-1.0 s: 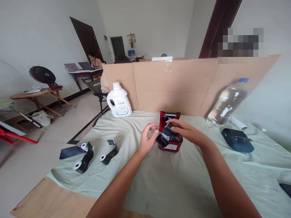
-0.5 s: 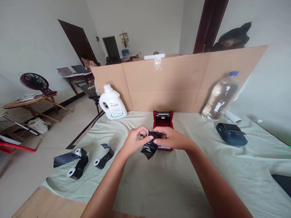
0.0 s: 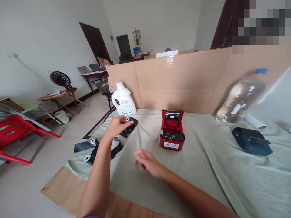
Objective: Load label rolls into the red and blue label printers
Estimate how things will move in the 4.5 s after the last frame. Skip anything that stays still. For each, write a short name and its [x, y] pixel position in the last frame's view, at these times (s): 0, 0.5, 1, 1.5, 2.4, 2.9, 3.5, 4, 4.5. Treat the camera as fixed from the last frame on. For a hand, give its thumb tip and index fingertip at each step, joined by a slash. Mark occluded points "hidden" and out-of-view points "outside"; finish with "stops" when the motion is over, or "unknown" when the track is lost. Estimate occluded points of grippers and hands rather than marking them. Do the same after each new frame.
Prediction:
black label roll with white core: [131, 123] [108, 131] [103, 144] [106, 145] stops
black label roll with white core: [114, 152] [114, 152] [114, 152] [115, 153] [170, 133] [172, 136] [173, 138] [171, 139] [171, 141]
left hand: [133, 122]/[129, 122] [111, 127]/[105, 132] [106, 139]/[99, 142] [119, 153]/[120, 148] [173, 141]/[166, 132] [173, 136]/[169, 132] [172, 138]/[172, 134] [171, 139]/[173, 139] [164, 135]/[164, 130]
right hand: [137, 157]/[135, 156] [129, 185]/[125, 182] [130, 183]/[125, 182] [134, 168]/[130, 169] [173, 125]/[171, 126] [178, 121]/[179, 121] [182, 122]/[181, 121] [182, 127]/[180, 120] [181, 131]/[181, 120]

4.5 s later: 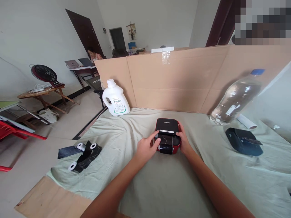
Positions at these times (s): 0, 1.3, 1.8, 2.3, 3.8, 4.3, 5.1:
red label printer: [168, 135] [167, 135] [121, 118] [116, 120] stops
dark blue label printer: [244, 142] [244, 142] [244, 142] [244, 142] [166, 134] [166, 136] [172, 135]
black label roll with white core: [166, 144] [167, 142] [118, 123] [111, 123] stops
left hand: [158, 138]/[159, 132] [158, 137]/[158, 128] [114, 119]/[117, 115] [103, 119]/[104, 115] [172, 171]/[176, 160] [172, 171]/[177, 160] [162, 132]/[164, 126]
right hand: [176, 132]/[176, 120] [172, 148]/[174, 133] [118, 126]/[124, 112] [122, 129]/[127, 118] [164, 135]/[177, 131] [160, 142]/[176, 132] [165, 145]/[174, 129]

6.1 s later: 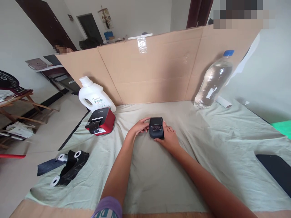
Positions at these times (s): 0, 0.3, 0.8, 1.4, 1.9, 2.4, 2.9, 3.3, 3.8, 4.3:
black label roll with white core: [81, 157] [81, 157] [81, 157] [81, 157] [81, 157] [81, 157] [81, 157] [70, 157] [78, 155] [145, 132]
left hand: [150, 126]/[152, 119] [150, 126]/[151, 119] [150, 126]/[151, 119] [152, 116]/[152, 119] [154, 120]/[154, 118] [157, 123]/[158, 121] [97, 154]/[91, 155] [79, 156]/[72, 155] [82, 155]/[78, 154] [144, 137]/[142, 127]
right hand: [156, 137]/[162, 121] [156, 138]/[163, 121] [156, 138]/[163, 121] [156, 138]/[162, 121] [156, 138]/[162, 121] [156, 137]/[162, 121] [156, 136]/[162, 121] [156, 136]/[162, 121] [156, 136]/[162, 121] [155, 124]/[151, 123]

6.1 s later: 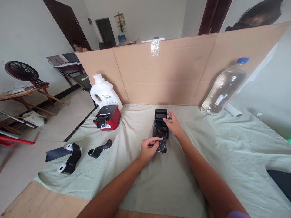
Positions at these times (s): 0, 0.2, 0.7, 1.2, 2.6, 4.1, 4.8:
red label printer: [108, 117] [108, 117] [108, 117] [108, 117] [108, 117] [160, 128] [164, 132]
dark blue label printer: [161, 125] [161, 125] [161, 128] [161, 128] [226, 126] stops
black label roll with white core: [161, 131] [161, 132] [160, 138] [158, 142] [230, 141] [231, 139] [231, 139]
black label roll with white core: [101, 121] [101, 121] [101, 121] [101, 121] [101, 121] [159, 134] [162, 138]
left hand: [160, 142]/[162, 142] [160, 145]/[163, 145] [158, 144]/[161, 144] [153, 137]/[156, 136] [234, 139]/[219, 125] [151, 134]/[150, 125] [153, 139]/[149, 127]
right hand: [164, 119]/[168, 111] [165, 116]/[167, 110] [164, 124]/[161, 119] [163, 124]/[165, 116] [238, 123]/[233, 119] [158, 140]/[171, 120] [163, 144]/[174, 125]

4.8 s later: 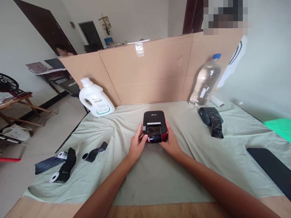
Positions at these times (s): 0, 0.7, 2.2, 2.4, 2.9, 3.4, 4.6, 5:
black label roll with white core: [155, 133] [155, 133] [155, 122] [152, 118] [130, 128] [125, 128] [89, 138] [89, 138]
thin black label roll: [89, 156] [89, 156] [89, 156] [89, 156] [89, 156] [89, 156] [89, 156] [101, 152]
left hand: [146, 135]/[142, 124] [146, 132]/[145, 131] [145, 137]/[145, 128] [137, 131]/[140, 126] [129, 132]/[132, 124] [123, 131]/[124, 123] [87, 150]/[83, 150] [103, 155]/[104, 150]
right hand: [156, 139]/[165, 119] [158, 137]/[165, 119] [153, 118]/[152, 119] [150, 112]/[149, 115] [130, 126]/[127, 121] [125, 127]/[125, 130] [119, 153]/[118, 153] [119, 146]/[117, 146]

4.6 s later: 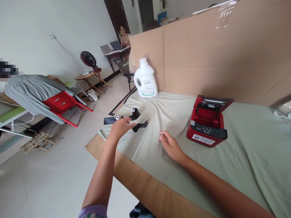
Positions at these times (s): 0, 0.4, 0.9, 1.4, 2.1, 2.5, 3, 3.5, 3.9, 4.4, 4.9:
thin black label roll: [136, 127] [147, 129] [201, 117] [206, 123] [208, 125] [208, 127] stops
left hand: [136, 123]/[132, 121] [149, 132]/[149, 128] [209, 116]/[197, 109] [206, 136]/[208, 128] [203, 137]/[206, 129] [204, 139]/[206, 131] [190, 123]/[194, 120] [186, 122]/[194, 120] stops
right hand: [161, 137]/[159, 136] [165, 131]/[163, 130] [210, 115]/[208, 114] [212, 121]/[206, 119] [233, 100]/[230, 105] [230, 119]/[222, 117] [222, 123]/[220, 112] [226, 123]/[220, 112] [223, 124]/[219, 112] stops

